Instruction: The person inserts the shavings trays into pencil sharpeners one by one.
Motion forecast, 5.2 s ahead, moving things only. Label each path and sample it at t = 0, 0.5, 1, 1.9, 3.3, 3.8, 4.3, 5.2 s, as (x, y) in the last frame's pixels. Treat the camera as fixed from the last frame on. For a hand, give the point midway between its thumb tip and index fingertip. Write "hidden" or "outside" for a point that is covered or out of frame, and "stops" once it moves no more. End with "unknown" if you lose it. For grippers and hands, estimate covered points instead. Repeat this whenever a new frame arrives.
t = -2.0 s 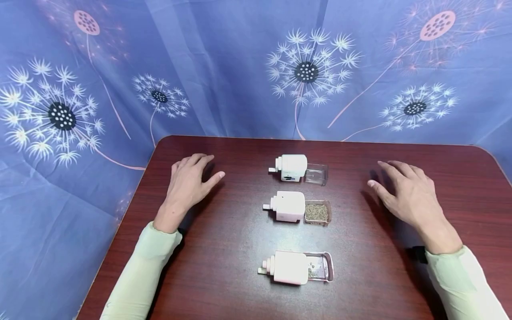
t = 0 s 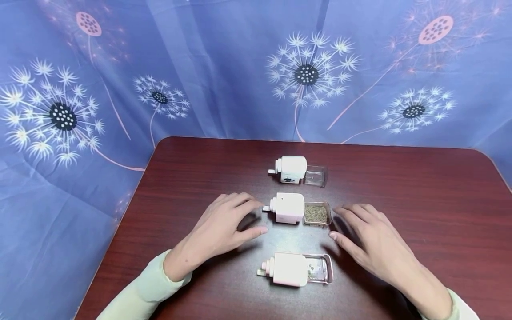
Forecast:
left hand: (267, 219) (282, 245) (289, 265) (289, 272) unknown
right hand: (335, 222) (331, 239) (325, 261) (325, 269) (320, 273) (320, 274) stops

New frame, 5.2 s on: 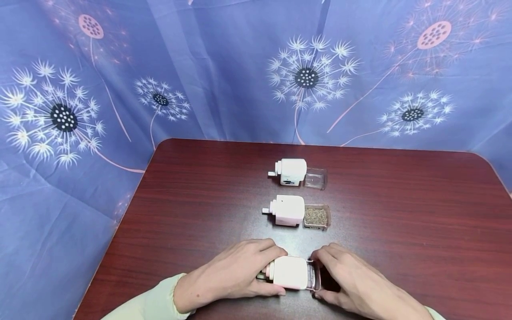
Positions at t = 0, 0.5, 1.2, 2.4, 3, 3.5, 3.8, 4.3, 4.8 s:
right hand: (317, 278) (315, 279) (315, 279) (314, 280) (311, 280) (310, 279) (308, 279) (306, 277) (303, 278)

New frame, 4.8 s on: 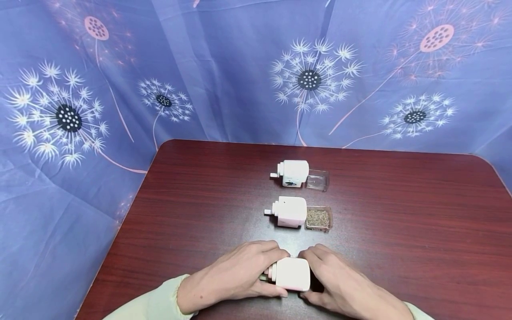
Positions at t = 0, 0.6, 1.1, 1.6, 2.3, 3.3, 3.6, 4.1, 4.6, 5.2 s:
left hand: (290, 281) (290, 281) (290, 279) (292, 276) (276, 241) (275, 210) (282, 207) (290, 207) stops
right hand: (305, 280) (303, 279) (304, 280) (305, 275) (323, 247) (328, 218) (327, 216) (327, 217) stops

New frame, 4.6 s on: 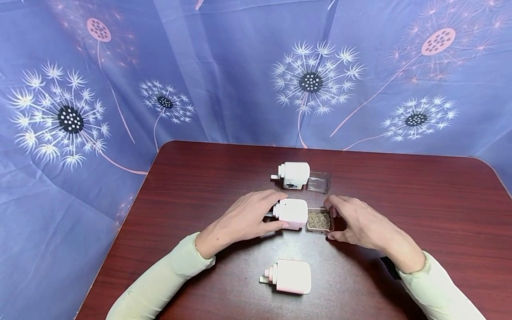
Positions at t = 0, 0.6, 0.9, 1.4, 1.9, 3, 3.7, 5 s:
clear tray full of pencil shavings: (319, 220) (318, 221) (318, 220) (315, 219) (314, 220) (311, 220) stops
right hand: (329, 223) (329, 223) (328, 223) (326, 223) (323, 223) (316, 223) (312, 221) (309, 223)

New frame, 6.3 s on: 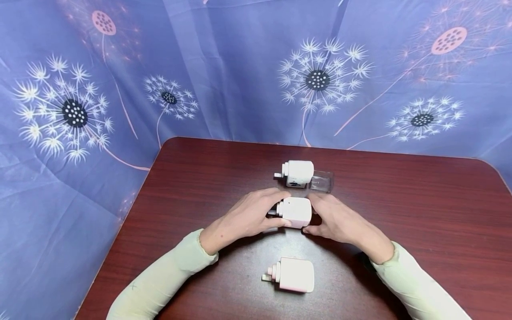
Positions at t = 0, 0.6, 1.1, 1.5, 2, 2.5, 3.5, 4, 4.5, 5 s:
left hand: (295, 211) (295, 210) (295, 210) (295, 211) (288, 196) (285, 182) (294, 168) stops
right hand: (307, 218) (305, 217) (304, 216) (305, 218) (317, 206) (330, 187) (333, 184) (332, 184) (331, 183) (328, 182)

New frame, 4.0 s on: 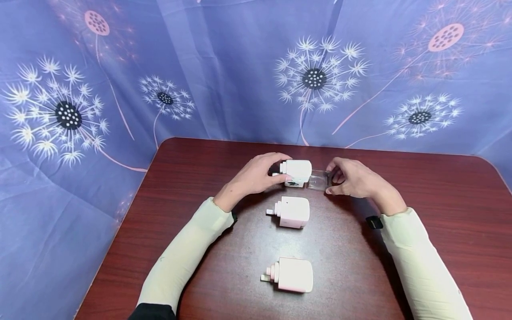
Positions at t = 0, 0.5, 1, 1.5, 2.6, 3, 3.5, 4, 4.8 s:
empty clear gray shavings tray: (319, 180) (317, 180) (315, 179) (314, 179) (312, 179) (310, 180) (309, 180) (307, 181) hidden
right hand: (330, 183) (329, 182) (326, 181) (323, 181) (320, 180) (318, 181) (316, 180) stops

